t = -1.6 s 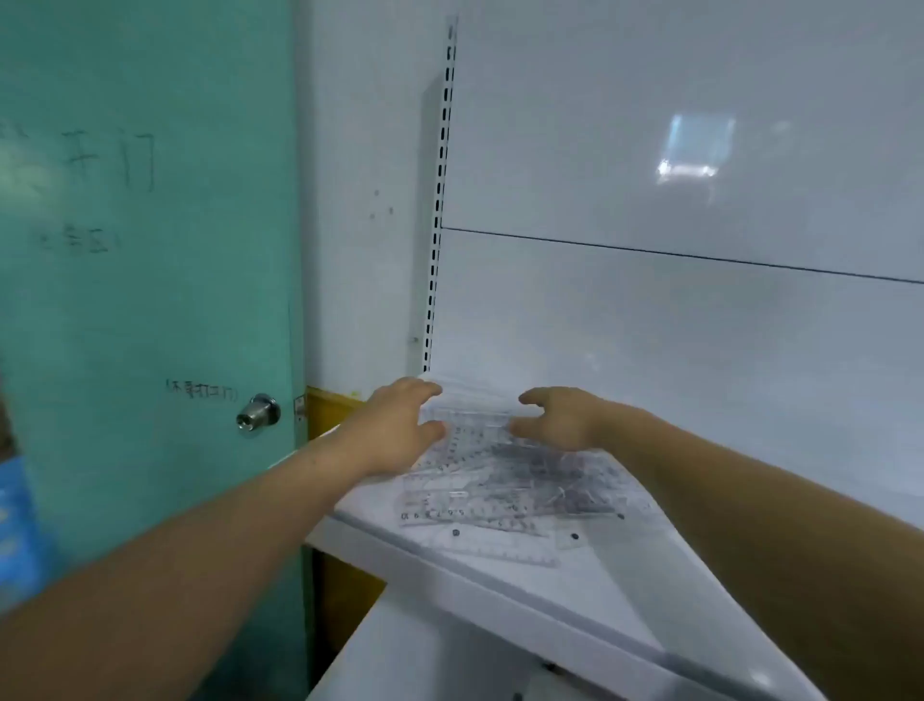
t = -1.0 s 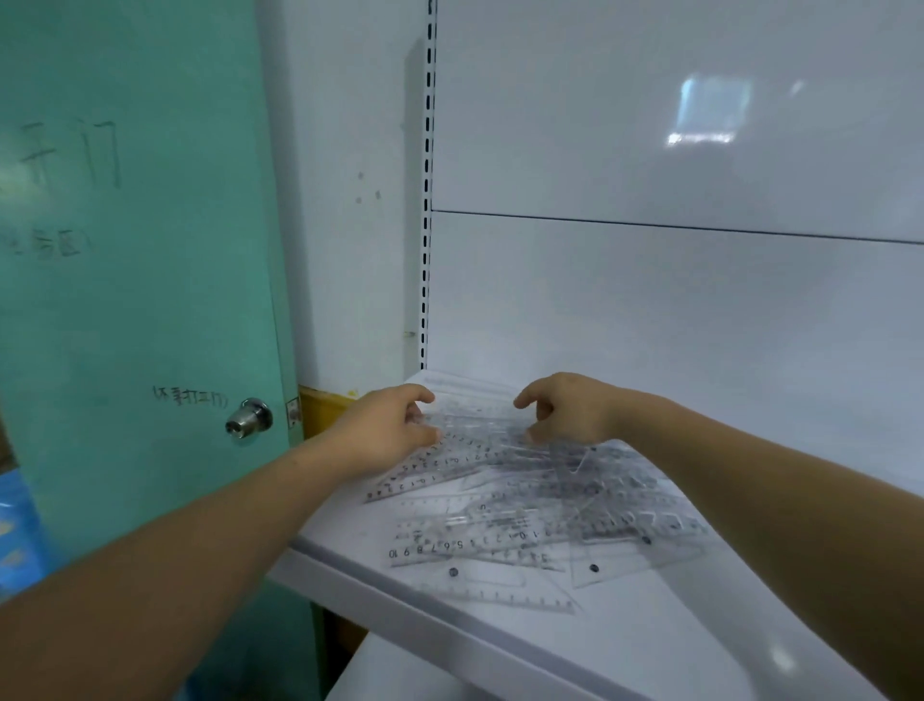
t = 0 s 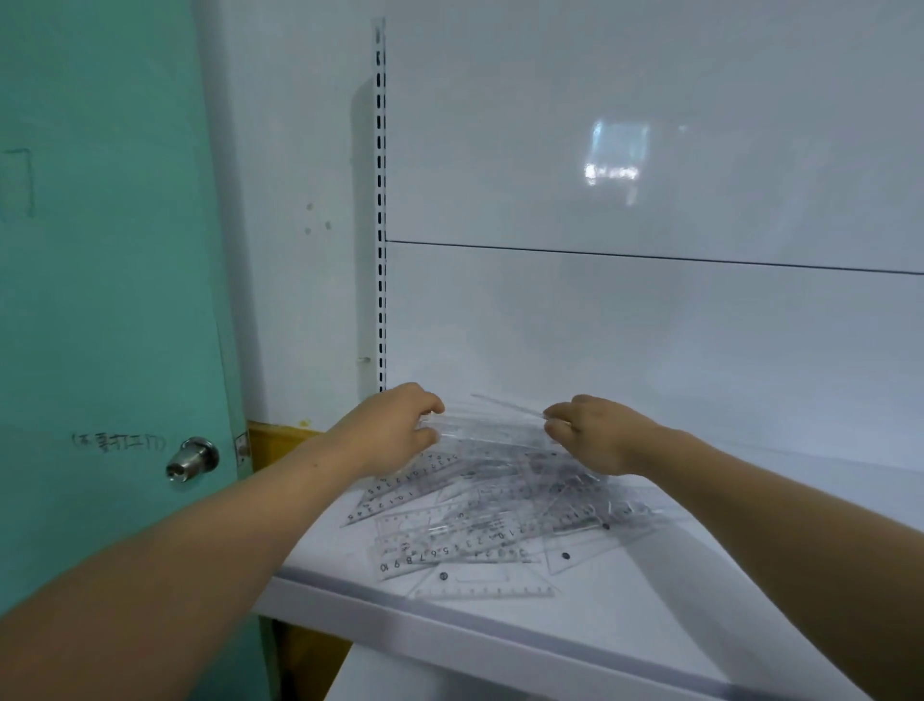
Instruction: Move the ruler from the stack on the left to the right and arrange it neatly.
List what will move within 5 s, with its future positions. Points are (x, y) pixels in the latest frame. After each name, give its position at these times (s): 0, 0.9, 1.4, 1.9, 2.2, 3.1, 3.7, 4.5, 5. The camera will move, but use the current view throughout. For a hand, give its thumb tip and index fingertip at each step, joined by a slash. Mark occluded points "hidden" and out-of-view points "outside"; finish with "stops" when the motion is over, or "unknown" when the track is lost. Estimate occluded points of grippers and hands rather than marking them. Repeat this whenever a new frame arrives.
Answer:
clear ruler with bold numbers: (517, 409) (889, 447) outside outside outside outside outside hidden hidden
clear stencil ruler: (488, 425) (730, 441) outside outside outside outside outside hidden hidden
left hand: (441, 428)/(442, 405) (653, 437)/(651, 402) outside outside outside outside outside (896, 624)/(784, 546) (490, 506)/(443, 465)
right hand: (548, 419)/(552, 425) outside outside outside outside outside outside (886, 512)/(806, 464) (556, 444)/(539, 417)

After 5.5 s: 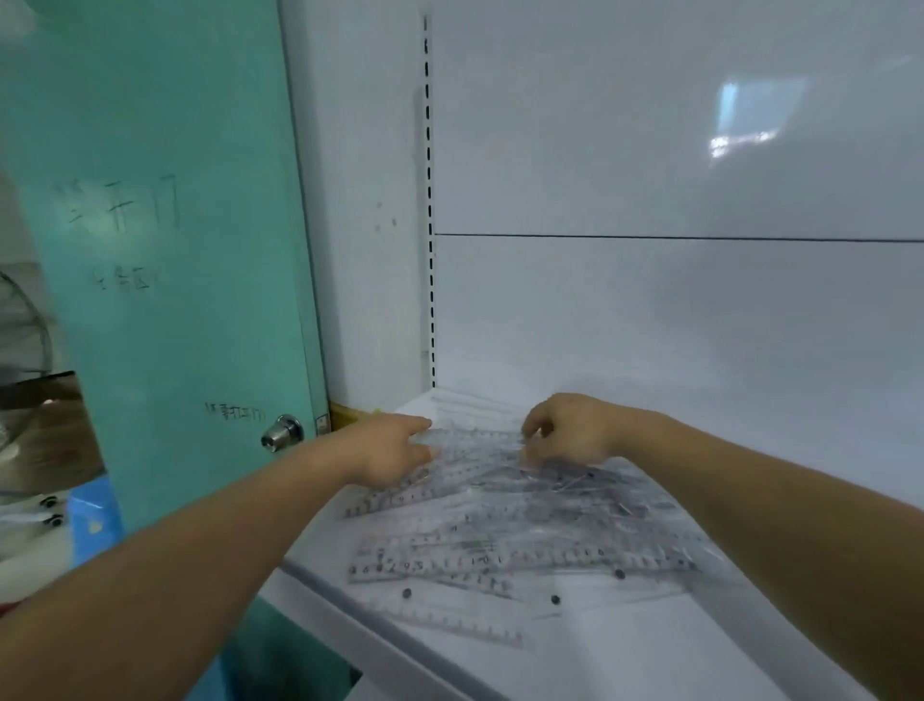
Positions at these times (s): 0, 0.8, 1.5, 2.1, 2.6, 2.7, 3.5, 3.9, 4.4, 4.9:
clear ruler with faint markings: hidden (511, 451) (569, 420) outside hidden hidden outside hidden hidden hidden
clear straight ruler: hidden (591, 457) (671, 400) outside hidden hidden hidden hidden hidden hidden
left hand: (437, 447)/(430, 413) (454, 446)/(457, 440) (488, 408)/(501, 377) outside unknown
right hand: (515, 448)/(521, 435) (650, 478)/(651, 463) (735, 455)/(747, 422) unknown

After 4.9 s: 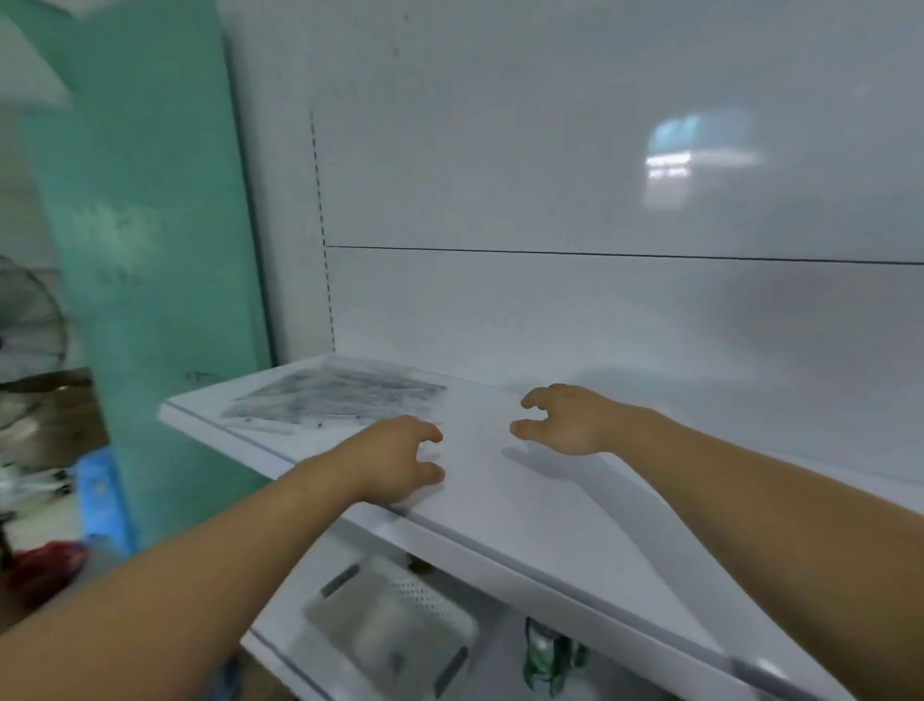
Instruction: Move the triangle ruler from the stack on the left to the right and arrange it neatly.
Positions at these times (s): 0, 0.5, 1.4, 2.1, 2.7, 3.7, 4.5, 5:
clear triangle ruler with bold numbers: hidden hidden (322, 371) (352, 356) (472, 382) (908, 573) (920, 624) (922, 681)
clear straight ruler: hidden hidden (358, 362) (383, 346) (520, 380) outside outside outside
left hand: (448, 466)/(446, 428) (270, 407)/(267, 386) (318, 374)/(321, 358) (339, 364)/(354, 338) (440, 392)/(473, 357) (900, 605)/(885, 539) outside outside/(914, 642)
right hand: (508, 424)/(520, 400) (356, 385)/(373, 367) (370, 364)/(382, 364) (403, 348)/(403, 349) (530, 398)/(551, 374) outside outside outside

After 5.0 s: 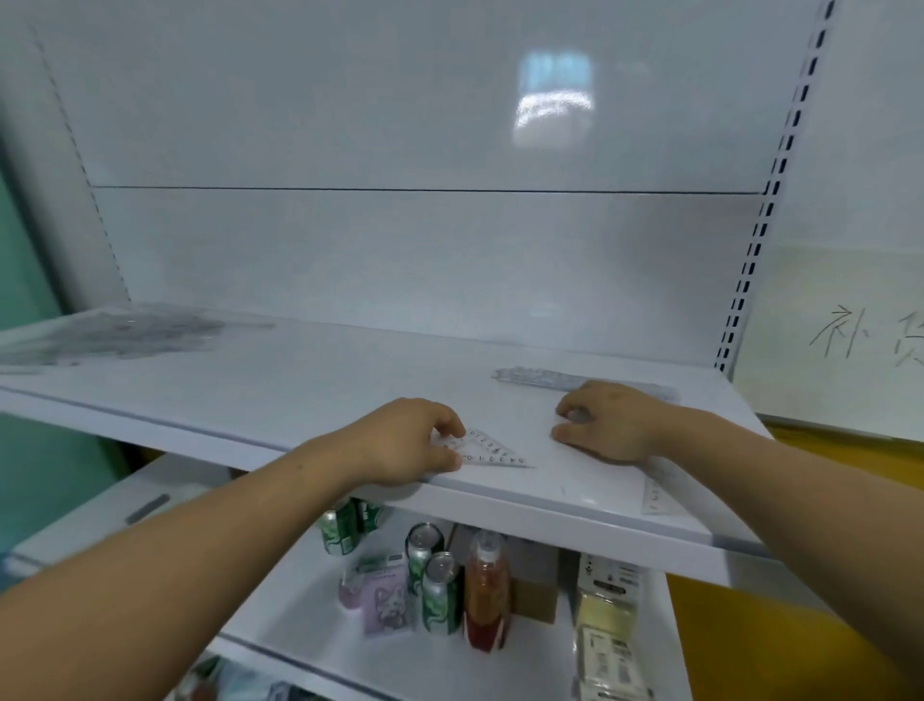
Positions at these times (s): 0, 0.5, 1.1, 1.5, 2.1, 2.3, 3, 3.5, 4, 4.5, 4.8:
clear triangle ruler with black dot: hidden hidden hidden hidden hidden hidden (89, 309) (106, 288) (216, 327) (414, 406) (468, 396)
clear ruler with bold numbers: hidden hidden hidden hidden hidden (146, 307) (156, 308) (174, 289) (282, 329) (502, 402) (540, 386)
left hand: (464, 456)/(466, 427) (353, 419)/(353, 392) (30, 388)/(37, 361) (70, 347)/(68, 325) (98, 333)/(122, 317) (100, 333)/(120, 322) (62, 310)/(82, 297) (86, 300)/(103, 272) (191, 338)/(223, 303) (386, 416)/(419, 374) (441, 405)/(466, 370)
right hand: (549, 426)/(554, 410) (431, 384)/(447, 364) (133, 355)/(166, 331) (137, 327)/(170, 307) (139, 310)/(160, 303) (138, 307)/(158, 297) (154, 311)/(175, 294) (175, 296)/(193, 274) (281, 339)/(311, 318) (507, 415)/(543, 383) (552, 396)/(573, 376)

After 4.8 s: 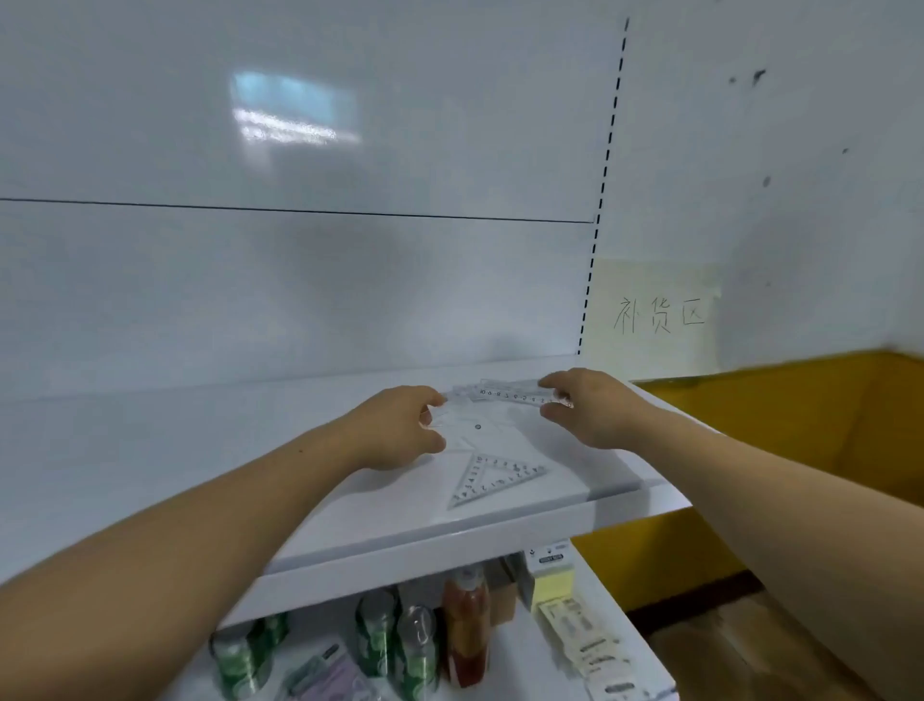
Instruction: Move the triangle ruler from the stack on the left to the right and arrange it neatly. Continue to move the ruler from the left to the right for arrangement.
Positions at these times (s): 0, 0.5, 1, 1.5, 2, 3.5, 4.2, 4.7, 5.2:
clear triangle ruler with black dot: (462, 422) (456, 426) (486, 420) (545, 387) (566, 424) (593, 454) hidden hidden hidden
clear ruler with bold numbers: (520, 395) (495, 385) (515, 386) (547, 386) (547, 386) (547, 386) hidden hidden hidden
left hand: (444, 440)/(444, 398) (458, 427)/(455, 395) (515, 420)/(495, 383) (576, 416)/(543, 383) (585, 449)/(525, 418) (571, 441)/(527, 411) outside outside outside
right hand: (540, 400)/(538, 379) (515, 382)/(505, 369) (536, 379)/(524, 381) (603, 361)/(600, 370) (610, 417)/(595, 418) (636, 442)/(608, 415) outside/(37, 456) outside outside

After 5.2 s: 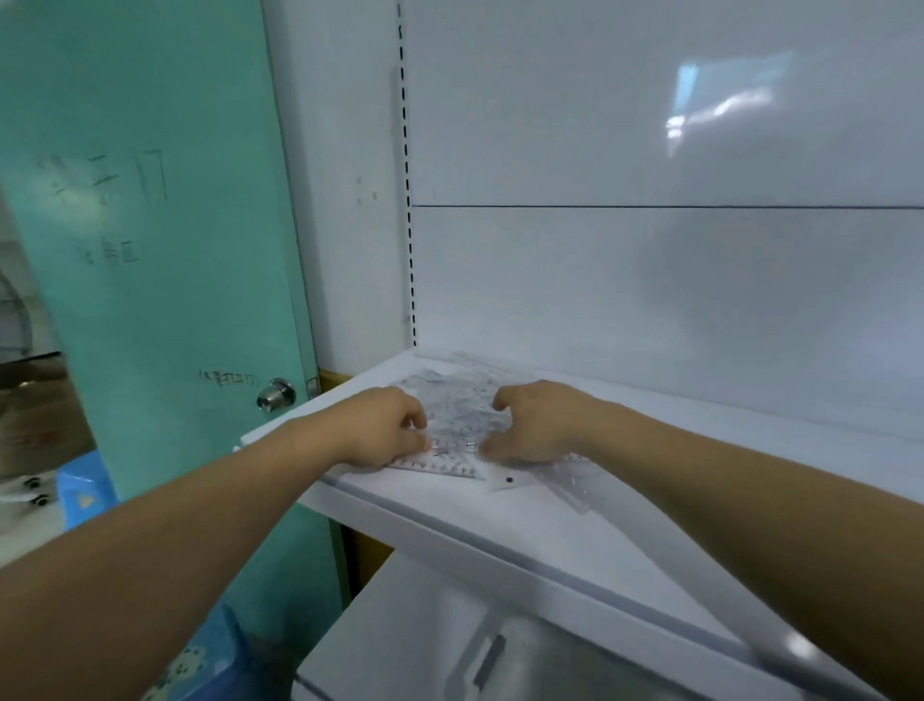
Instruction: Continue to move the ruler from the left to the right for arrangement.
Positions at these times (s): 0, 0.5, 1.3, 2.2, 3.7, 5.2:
clear ruler with wavy cutout: (556, 477) (488, 425) (498, 397) hidden outside hidden
clear triangle ruler with faint markings: hidden (425, 447) (426, 400) outside outside hidden
left hand: (428, 437)/(424, 425) (426, 438)/(443, 417) (421, 404)/(431, 352) outside outside (764, 631)/(684, 533)
right hand: (483, 442)/(494, 405) (536, 416)/(509, 389) (545, 403)/(537, 377) unknown

